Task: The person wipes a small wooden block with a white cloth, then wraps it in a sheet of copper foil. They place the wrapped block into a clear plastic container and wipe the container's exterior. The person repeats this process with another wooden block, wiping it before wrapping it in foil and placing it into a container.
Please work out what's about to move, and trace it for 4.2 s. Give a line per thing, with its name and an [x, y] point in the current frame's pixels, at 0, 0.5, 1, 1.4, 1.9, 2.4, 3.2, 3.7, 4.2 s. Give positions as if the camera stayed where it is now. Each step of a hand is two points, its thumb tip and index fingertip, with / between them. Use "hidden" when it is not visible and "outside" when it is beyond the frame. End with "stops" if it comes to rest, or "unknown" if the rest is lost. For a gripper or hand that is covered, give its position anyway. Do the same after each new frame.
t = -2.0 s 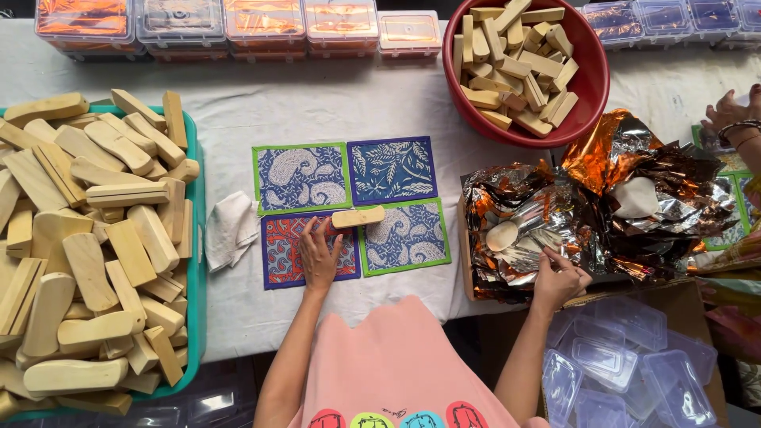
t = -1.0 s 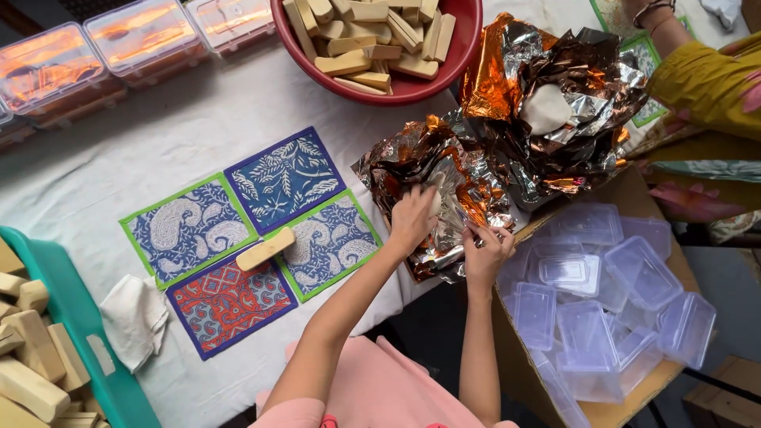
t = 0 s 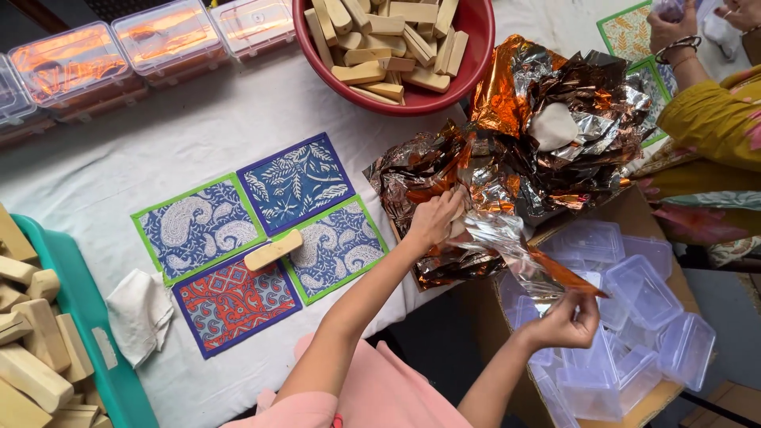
copper foil sheet: [523, 252] [487, 245] [279, 252] [225, 250] [247, 258] [251, 240] [218, 237] [183, 263] [186, 254]
left hand: [443, 218]/[457, 190] [413, 229]/[417, 213] [245, 293]/[258, 284] [257, 297]/[240, 285] [267, 275]/[240, 256] [272, 269]/[252, 239] [254, 272]/[258, 243] [219, 278]/[212, 263] [225, 279]/[218, 266]
right hand: [577, 286]/[586, 284] [547, 272]/[553, 270] [336, 251]/[339, 232] [285, 276]/[294, 246] [302, 252]/[297, 242] [288, 258]/[288, 234] [289, 249]/[284, 234] [345, 253]/[358, 221] [350, 259]/[361, 228]

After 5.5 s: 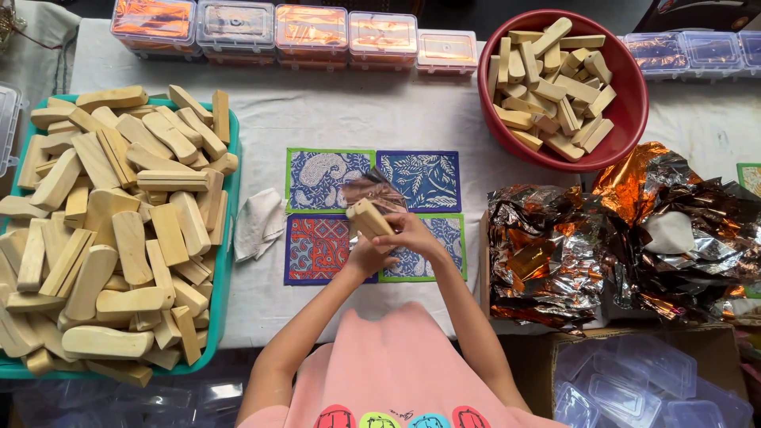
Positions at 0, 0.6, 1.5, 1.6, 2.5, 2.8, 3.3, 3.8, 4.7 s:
small wooden block: [371, 222] [381, 215] [381, 222] [381, 223] [385, 231] [388, 234] [391, 233] [385, 229] hidden
left hand: [396, 262]/[396, 240] [399, 270]/[400, 238] [365, 237]/[360, 222] [360, 229]/[358, 218] [379, 246]/[368, 222] [379, 251]/[369, 226] [384, 252]/[381, 231] [381, 247]/[380, 229] [379, 223]/[377, 222]
right hand: [376, 242]/[373, 230] [385, 230]/[391, 209] [394, 237]/[392, 216] [394, 236]/[392, 218] [398, 249]/[389, 214] [404, 243]/[393, 216] [395, 255]/[390, 217] [397, 247]/[394, 217] [397, 225]/[398, 220]

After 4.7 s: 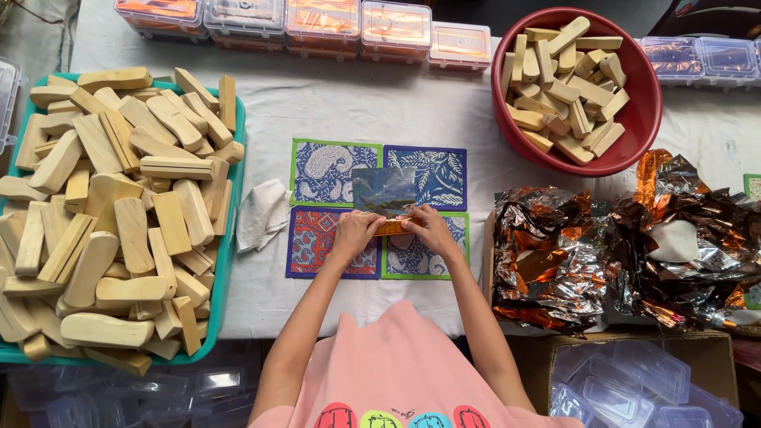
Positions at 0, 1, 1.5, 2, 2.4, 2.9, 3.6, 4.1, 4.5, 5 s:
copper foil sheet: [384, 200] [384, 198] [385, 198] [387, 195] [384, 196] [385, 195] [387, 202] [390, 203] [389, 210] [391, 214]
left hand: [383, 221]/[381, 220] [387, 233]/[389, 212] [377, 227]/[384, 201] [384, 225]/[383, 192] [372, 182]/[371, 156] [376, 185]/[372, 159] [385, 194]/[378, 179] [380, 211]/[379, 165] [375, 207]/[379, 165] [372, 219]/[378, 210]
right hand: [402, 223]/[403, 218] [397, 234]/[396, 211] [399, 228]/[392, 202] [402, 222]/[393, 187] [401, 224]/[398, 177] [400, 224]/[397, 177] [398, 224]/[403, 173] [401, 202]/[405, 158] [405, 202]/[398, 192] [407, 218]/[404, 210]

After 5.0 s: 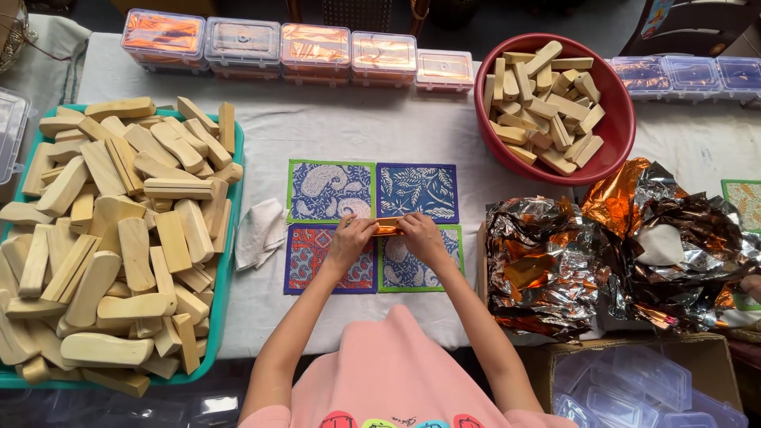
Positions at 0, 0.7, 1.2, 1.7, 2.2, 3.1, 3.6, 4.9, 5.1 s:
copper foil sheet: [386, 226] [383, 225] [381, 216] [383, 216] [385, 234] [380, 233] [368, 227] [314, 164] [315, 164]
left hand: [368, 234]/[374, 226] [369, 228]/[374, 221] [366, 216]/[371, 210] [372, 228]/[375, 206] [373, 239]/[370, 235] [370, 245]/[375, 243] [359, 241]/[363, 238] [305, 171]/[301, 173] [305, 172]/[301, 174]
right hand: [402, 232]/[399, 224] [401, 225]/[396, 217] [394, 220]/[393, 206] [395, 219]/[394, 207] [428, 209]/[423, 204] [396, 242]/[411, 236] [383, 262]/[387, 256] [381, 256]/[388, 242] [381, 256]/[388, 242]

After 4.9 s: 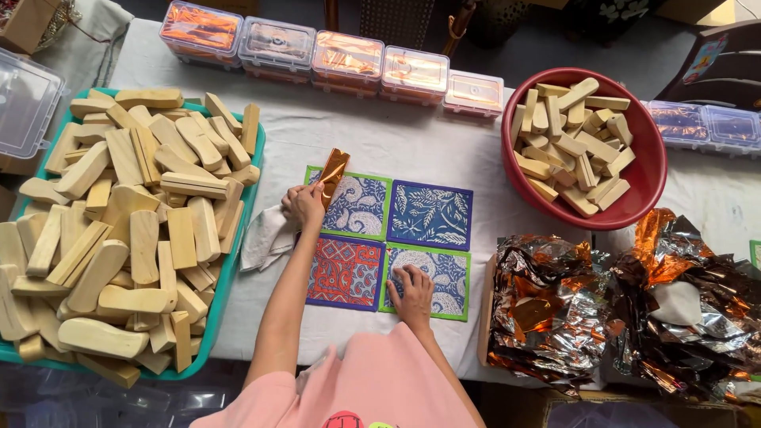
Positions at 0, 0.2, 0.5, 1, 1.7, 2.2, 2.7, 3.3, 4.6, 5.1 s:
white cloth: [266, 238] [266, 238] [266, 238] [266, 228] [395, 271] [396, 267] [390, 273] [387, 277] [345, 241] [394, 234]
left hand: [322, 184]/[317, 185] [321, 185]/[317, 185] [324, 213]/[325, 208] [287, 245]/[277, 223] [373, 263]/[391, 260] [394, 270]/[389, 265] [389, 266]/[386, 261] [389, 266]/[380, 259] [329, 247]/[340, 239] [404, 261]/[384, 258]
right hand: [388, 282]/[397, 269] [388, 283]/[396, 269] [388, 283]/[396, 269] [387, 285]/[395, 272] [399, 278]/[411, 262] [536, 183]/[546, 173] [527, 134]/[545, 119] [522, 130]/[542, 113] [393, 274]/[401, 252] [425, 254]/[411, 250]

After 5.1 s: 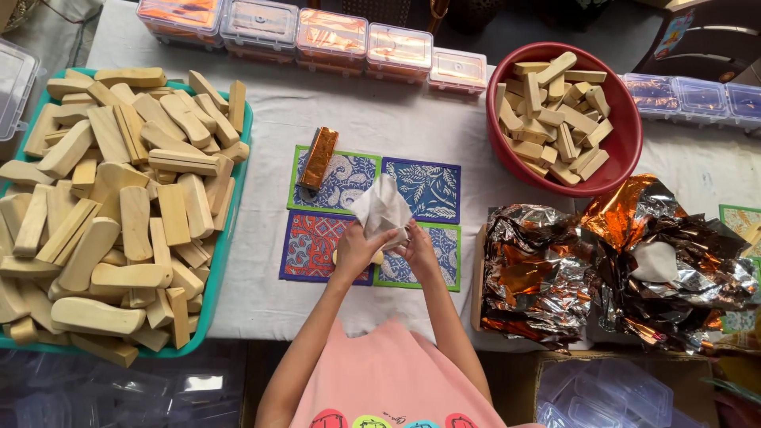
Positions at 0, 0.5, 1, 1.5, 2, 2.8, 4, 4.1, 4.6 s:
white cloth: [382, 212] [364, 219] [359, 223] [403, 214] [402, 228] [417, 212] [421, 215] [416, 216] [399, 217]
small wooden block: hidden hidden hidden [395, 239] [392, 222] [400, 240] [410, 240] [405, 242] [380, 221]
left hand: [392, 230]/[373, 231] [334, 222]/[362, 215] [318, 245]/[319, 240] [369, 245]/[359, 230] [397, 247]/[363, 201] [391, 246]/[392, 236] [405, 258]/[392, 229] [402, 254]/[377, 218] [380, 219]/[370, 198]
right hand: [412, 223]/[398, 221] [383, 211]/[385, 198] [369, 226]/[377, 207] [410, 213]/[409, 208] [400, 216]/[384, 207] [422, 213]/[414, 207] [435, 216]/[411, 210] [427, 215]/[406, 207] [408, 219]/[396, 219]

